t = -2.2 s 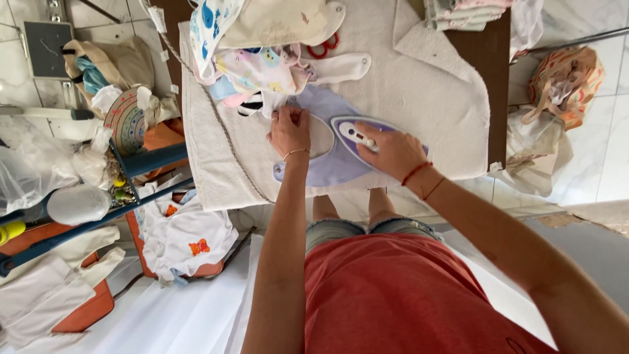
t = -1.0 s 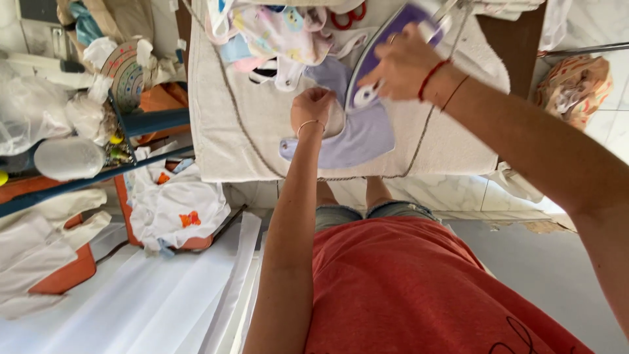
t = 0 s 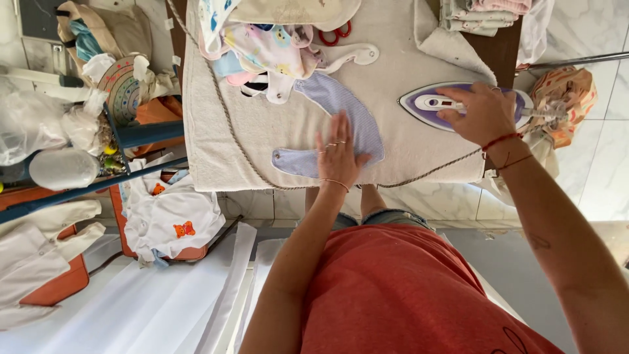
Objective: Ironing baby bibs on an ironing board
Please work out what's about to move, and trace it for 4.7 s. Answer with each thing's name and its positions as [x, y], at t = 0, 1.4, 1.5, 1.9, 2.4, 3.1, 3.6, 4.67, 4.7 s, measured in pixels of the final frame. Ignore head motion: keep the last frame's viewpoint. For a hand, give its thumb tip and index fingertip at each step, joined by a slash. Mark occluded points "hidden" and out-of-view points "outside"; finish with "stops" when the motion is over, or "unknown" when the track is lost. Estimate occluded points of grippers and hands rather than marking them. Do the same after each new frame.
purple and white iron: [462, 106] [387, 144] [367, 153] [371, 155] [365, 145] [454, 116] [459, 107] stops
blue striped bib: [360, 138] [356, 135] [348, 138] [350, 130] [345, 139] [357, 129] [377, 112] outside outside
left hand: [371, 152]/[349, 118] [325, 100]/[319, 106] [324, 100]/[319, 105] [317, 96]/[316, 101] [321, 95]/[317, 100] [344, 123]/[329, 119] [361, 104]/[351, 85] [331, 91]/[331, 66] [328, 84]/[329, 61]
right hand: [436, 115]/[436, 89] [379, 145]/[379, 123] [360, 150]/[360, 130] [355, 147]/[356, 128] [354, 141]/[356, 121] [451, 99]/[463, 82] [414, 110]/[419, 103] [462, 96]/[468, 81] [456, 99]/[460, 84]

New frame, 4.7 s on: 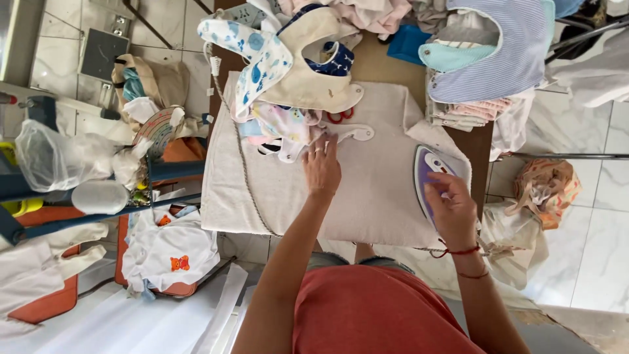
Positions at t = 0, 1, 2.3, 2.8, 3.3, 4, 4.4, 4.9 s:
purple and white iron: [437, 184] [437, 184] [437, 184] [437, 184] [387, 209] [355, 218] [334, 214] [400, 219]
heart-patterned bib: [346, 132] [359, 126] [345, 182] [364, 205] [351, 216] [357, 189] [360, 186] [351, 211]
left hand: [333, 154]/[335, 138] [357, 132]/[343, 122] [301, 181]/[296, 163] [316, 208]/[309, 206] [308, 195]/[303, 197] [290, 195]/[294, 189] [280, 187]/[283, 180] [297, 190]/[290, 184]
right hand: [429, 185]/[433, 174] [408, 211]/[394, 194] [414, 189]/[404, 192] [444, 205]/[457, 192] [380, 222]/[371, 203] [342, 229]/[333, 212] [318, 224]/[315, 204] [388, 223]/[391, 201]

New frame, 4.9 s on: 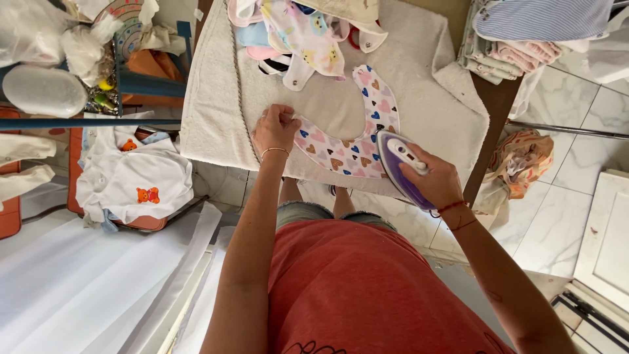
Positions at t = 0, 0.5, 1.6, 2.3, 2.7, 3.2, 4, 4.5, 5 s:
purple and white iron: [408, 169] [402, 179] [400, 178] [399, 178] [399, 178] [340, 149] [332, 156] [389, 176] [396, 165]
heart-patterned bib: [362, 152] [367, 146] [368, 147] [367, 147] [367, 148] [382, 130] [379, 131] [379, 131] [386, 122]
left hand: [298, 124]/[290, 115] [300, 124]/[292, 115] [300, 124]/[292, 115] [299, 125]/[291, 116] [299, 124]/[291, 116] [292, 119]/[286, 115] [269, 103]/[273, 105] [320, 106]/[320, 102] [375, 83]/[368, 66]
right hand: [400, 170]/[406, 147] [392, 187]/[390, 164] [390, 187]/[390, 163] [390, 186]/[390, 162] [388, 185]/[388, 162] [324, 152]/[328, 129] [319, 161]/[320, 139] [377, 179]/[379, 156] [390, 168]/[399, 147]

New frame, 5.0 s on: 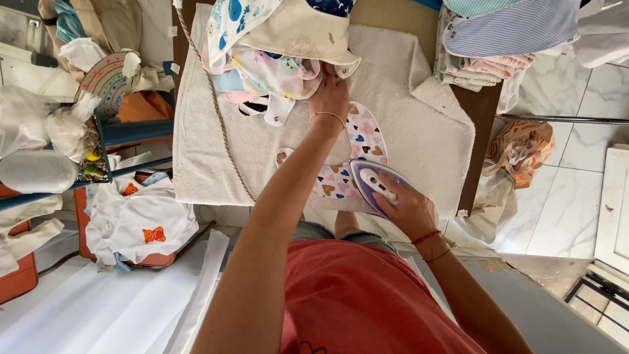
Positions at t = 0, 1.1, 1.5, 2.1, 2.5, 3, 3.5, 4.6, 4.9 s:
purple and white iron: [381, 190] [378, 189] [365, 142] [371, 146] [376, 143] [387, 213] [383, 167] [372, 182] [382, 171]
heart-patterned bib: [366, 148] [356, 147] [346, 178] [343, 178] [343, 178] [343, 178] [343, 178] [327, 180] [333, 189]
left hand: [352, 107]/[343, 93] [333, 99]/[327, 92] [324, 85]/[322, 66] [291, 119]/[287, 112] [244, 158]/[238, 161] [244, 161]/[240, 165] [244, 162]/[240, 166] [289, 162]/[273, 153] [287, 163]/[276, 157]
right hand: [375, 194]/[381, 173] [368, 185]/[374, 165] [358, 138]/[363, 117] [362, 143]/[368, 122] [364, 129]/[375, 112] [375, 213]/[381, 192] [370, 166]/[377, 145] [362, 203]/[346, 191] [372, 189]/[356, 174]

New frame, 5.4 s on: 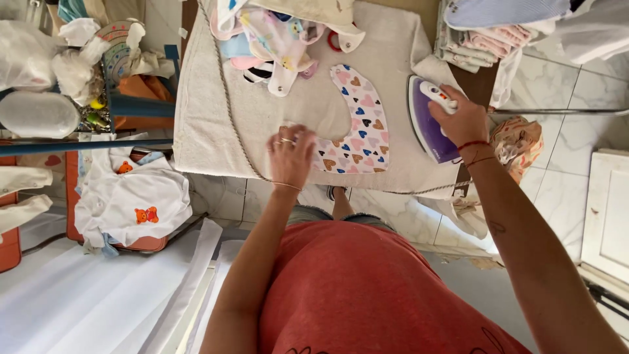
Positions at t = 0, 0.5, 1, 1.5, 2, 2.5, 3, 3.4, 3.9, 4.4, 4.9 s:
purple and white iron: [435, 118] [454, 123] [454, 123] [454, 123] [454, 123] [454, 123] [452, 121] [436, 112] [459, 112] [456, 117] [454, 114]
heart-patterned bib: [362, 146] [361, 149] [361, 143] [361, 133] [387, 36] outside outside stops
cream bib: [319, 12] [319, 12] [319, 12] [319, 12] [319, 12] [319, 12] [319, 12] [319, 12] [319, 12] [319, 12] outside
left hand: [314, 143]/[311, 133] [341, 182]/[332, 143] [366, 169]/[362, 132] [314, 158]/[300, 128] [316, 155]/[303, 127] [318, 159]/[301, 128] [318, 163]/[303, 131] [319, 194]/[310, 159] [316, 190]/[307, 168] [287, 54]/[291, 29] outside
right hand: [426, 106]/[440, 88] [380, 165]/[400, 155] [379, 166]/[389, 163] [394, 139]/[396, 140] outside outside [458, 119]/[472, 103] [440, 126]/[460, 98] [460, 125]/[482, 104] [460, 120]/[476, 99] [464, 122]/[475, 99]

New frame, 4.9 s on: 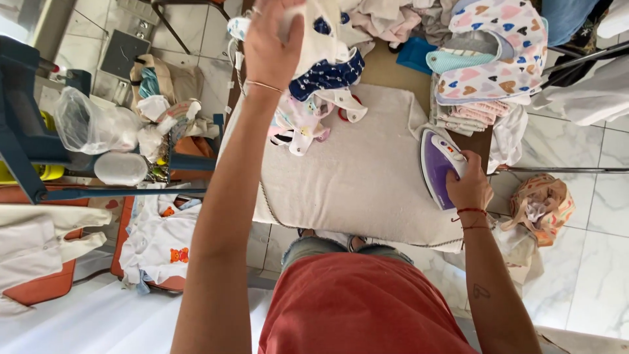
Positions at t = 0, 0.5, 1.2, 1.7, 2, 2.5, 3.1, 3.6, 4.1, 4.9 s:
purple and white iron: [444, 167] [439, 162] [440, 165] [430, 170] [401, 207] [356, 188] [358, 191] [401, 223] [358, 241] [403, 218]
cream bib: [319, 34] [342, 222] [325, 174] [377, 199] [373, 205] [365, 219] [366, 223] [362, 204] [366, 199] [369, 212]
left hand: [292, 21]/[299, 4] [383, 224]/[382, 198] [348, 210]/[342, 186] [344, 192]/[334, 194] [337, 187]/[321, 175] [300, 167]/[299, 167] [332, 218]/[321, 221] [321, 229]/[310, 234] [319, 234]/[313, 233] [310, 224]/[306, 225]
right hand: [455, 174]/[463, 155] [445, 168]/[460, 150] [447, 168]/[459, 150] [435, 167]/[444, 151] [406, 210]/[405, 189] [361, 191]/[355, 172] [365, 193]/[362, 173] [414, 230]/[404, 218] [364, 247]/[351, 236] [409, 217]/[405, 197]

